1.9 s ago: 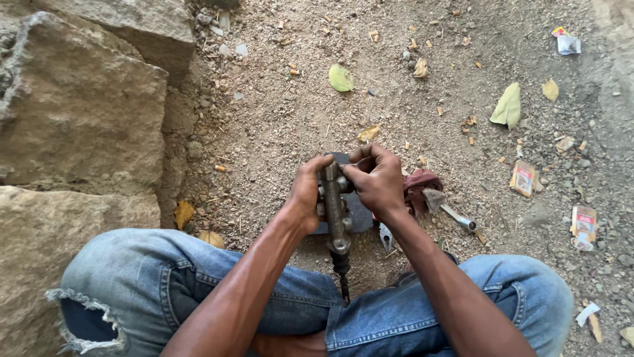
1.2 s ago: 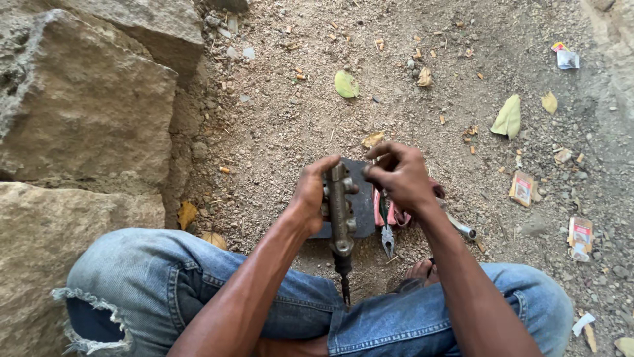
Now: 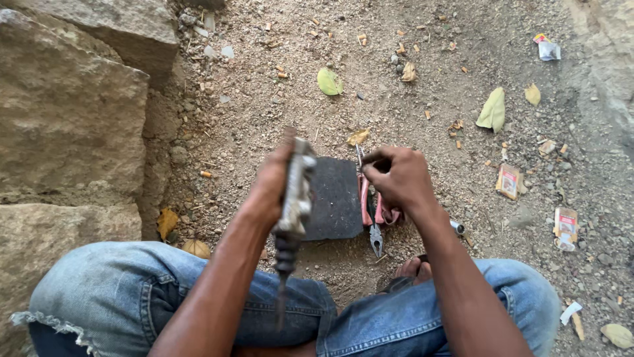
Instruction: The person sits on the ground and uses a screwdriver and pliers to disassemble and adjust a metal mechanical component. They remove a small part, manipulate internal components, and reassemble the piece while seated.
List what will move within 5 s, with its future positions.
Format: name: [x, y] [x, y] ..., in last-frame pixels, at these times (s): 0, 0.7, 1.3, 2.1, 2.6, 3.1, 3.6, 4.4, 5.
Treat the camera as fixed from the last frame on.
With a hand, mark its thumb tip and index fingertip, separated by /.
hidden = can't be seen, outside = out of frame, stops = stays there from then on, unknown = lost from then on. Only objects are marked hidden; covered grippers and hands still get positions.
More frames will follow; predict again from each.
metal master cylinder with rubber boot and pushrod: [292, 215] [294, 211] [312, 229] [329, 227] stops
small green-handled screwdriver: hidden [320, 179] [357, 149] [361, 163] [360, 157] [352, 166] [347, 166] [347, 177] [345, 180]
small dark folded piece of sandpaper: [369, 162] [354, 175] [338, 190] stops
left hand: [287, 131]/[313, 154] [275, 130]/[303, 151] [305, 147]/[321, 165] [301, 146]/[321, 163] [306, 149]/[317, 163] [302, 150]/[315, 168] [302, 148]/[315, 167] [311, 146]/[315, 163] [313, 149]/[311, 164]
right hand: [365, 169]/[364, 163] [322, 188]/[325, 174] [365, 144]/[371, 134] [353, 161]/[366, 154] [355, 158]/[363, 150] [345, 165]/[357, 165] [341, 168]/[353, 169] [337, 180]/[351, 192] [331, 178]/[346, 193]

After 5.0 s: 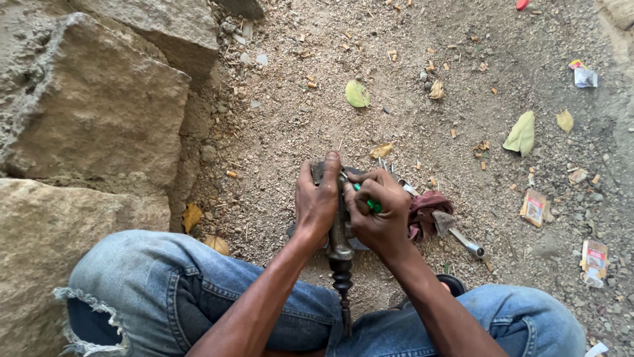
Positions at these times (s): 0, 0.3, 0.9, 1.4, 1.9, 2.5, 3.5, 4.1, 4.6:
metal master cylinder with rubber boot and pushrod: [339, 238] [340, 238] [336, 237] [345, 237] [340, 240] [330, 239] [314, 224] [330, 235] [332, 258]
small green-handled screwdriver: [361, 191] [361, 190] [363, 188] [376, 186] [385, 179] [382, 179] [369, 195] [304, 260] hidden
small dark folded piece of sandpaper: [354, 200] [354, 200] [354, 200] [354, 200] [354, 200] [354, 200] [354, 200] [370, 191] hidden
left hand: [332, 157]/[328, 173] [328, 158]/[327, 175] [330, 155]/[309, 158] [344, 158]/[335, 174] [349, 163]/[325, 162] [351, 167]/[340, 177] [339, 165]/[311, 154] [369, 203]/[345, 175] [384, 246]/[382, 221]
right hand: [347, 188]/[361, 205] [349, 187]/[365, 209] [351, 186]/[363, 206] [365, 183]/[380, 203] [371, 181]/[396, 192] [367, 183]/[390, 195] [359, 215]/[364, 197] [370, 198]/[368, 193] [367, 212]/[355, 206]

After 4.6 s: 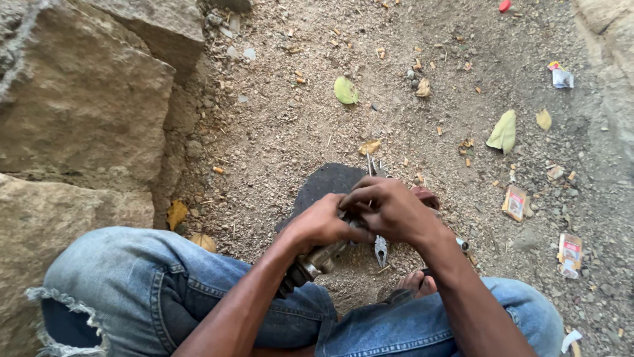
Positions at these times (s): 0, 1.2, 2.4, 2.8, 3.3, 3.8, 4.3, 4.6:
left hand: [371, 243]/[370, 219] [362, 249]/[345, 217] [358, 247]/[344, 218] [357, 248]/[342, 215] [366, 236]/[343, 200] [366, 237]/[354, 210] [363, 242]/[346, 212] [360, 237]/[345, 211]
right hand: [354, 210]/[343, 204] [359, 217]/[346, 213] [357, 217]/[352, 208] [355, 213]/[349, 208] [374, 185]/[361, 181] [357, 220]/[349, 203] [356, 205]/[350, 202] [354, 205]/[347, 203]

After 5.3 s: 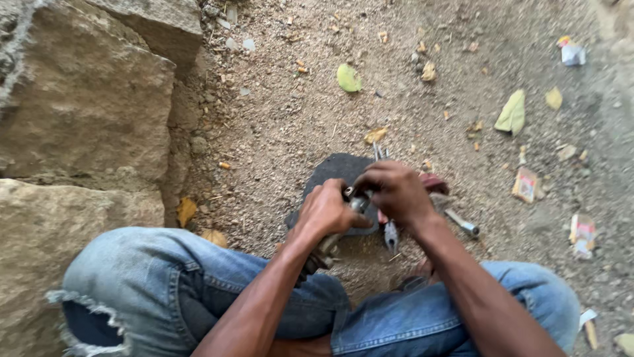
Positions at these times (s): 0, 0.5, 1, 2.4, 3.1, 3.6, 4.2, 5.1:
metal master cylinder with rubber boot and pushrod: [326, 243] [320, 241] [318, 244] [319, 243] [321, 236] [341, 191] [305, 142] [311, 138]
small dark folded piece of sandpaper: hidden hidden hidden hidden [358, 158] [349, 161] [338, 163] [336, 198]
left hand: [363, 225]/[346, 199] [358, 219]/[344, 197] [359, 219]/[345, 197] [356, 222]/[344, 197] [364, 214]/[342, 183] [310, 140]/[348, 152] [297, 142]/[309, 142] [327, 157]/[317, 150]
right hand: [358, 189]/[356, 190] [353, 187]/[351, 187] [343, 190]/[345, 186] [348, 195]/[344, 186] [367, 163]/[367, 158] [368, 152]/[361, 155] [346, 167]/[341, 171] [338, 188]/[341, 196]

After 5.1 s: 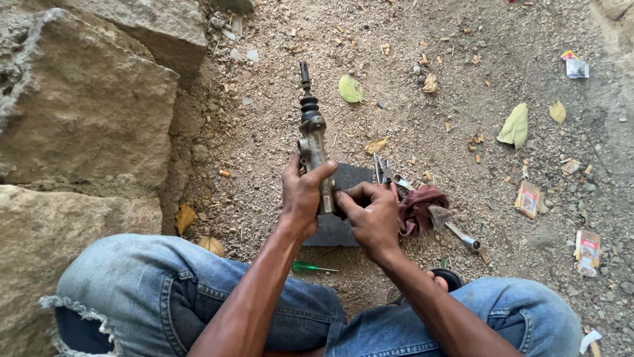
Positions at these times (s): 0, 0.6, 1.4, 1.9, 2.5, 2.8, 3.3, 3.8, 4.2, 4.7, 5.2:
small dark folded piece of sandpaper: [339, 206] [339, 213] [340, 212] [343, 210] [345, 210] [343, 211] [342, 211] [344, 211] [344, 207] [356, 191] [343, 198]
left hand: [331, 165]/[321, 158] [327, 165]/[319, 161] [325, 167]/[312, 161] [325, 165]/[310, 160] [327, 167]/[313, 161] [328, 167]/[315, 161] [325, 167]/[310, 160] [325, 167]/[312, 160] [306, 151]/[317, 153] [323, 156]/[329, 155] [327, 155]/[324, 157]
right hand: [341, 196]/[344, 205] [340, 197]/[343, 209] [342, 200]/[346, 210] [343, 199]/[349, 207] [344, 197]/[350, 207] [343, 195]/[347, 206] [340, 199]/[345, 209] [341, 198]/[348, 209] [345, 195]/[347, 201] [356, 182]/[357, 183] [351, 202]/[350, 197]

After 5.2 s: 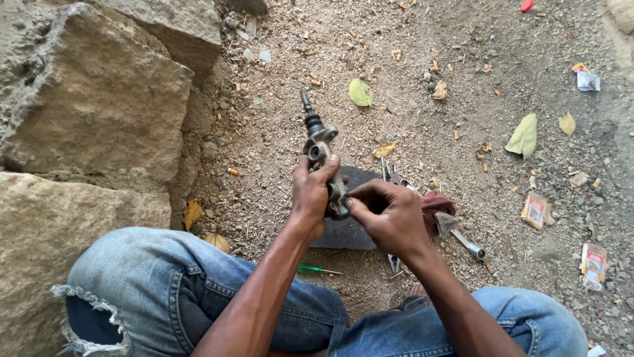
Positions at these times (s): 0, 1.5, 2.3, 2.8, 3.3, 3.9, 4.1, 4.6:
metal master cylinder with rubber boot and pushrod: [324, 159] [342, 176] [339, 177] [339, 177] [335, 171] [338, 166] [320, 159] [305, 151]
left hand: [332, 158]/[328, 160] [347, 173]/[350, 179] [343, 174]/[350, 181] [342, 174]/[349, 181] [343, 167]/[339, 169] [347, 171]/[340, 168] [336, 164]/[324, 154] [328, 158]/[311, 154]
right hand: [354, 206]/[353, 200] [360, 201]/[341, 190] [362, 196]/[344, 188] [362, 198]/[346, 191] [373, 184]/[363, 181] [357, 199]/[344, 191] [361, 207]/[346, 200] [343, 203]/[343, 198]

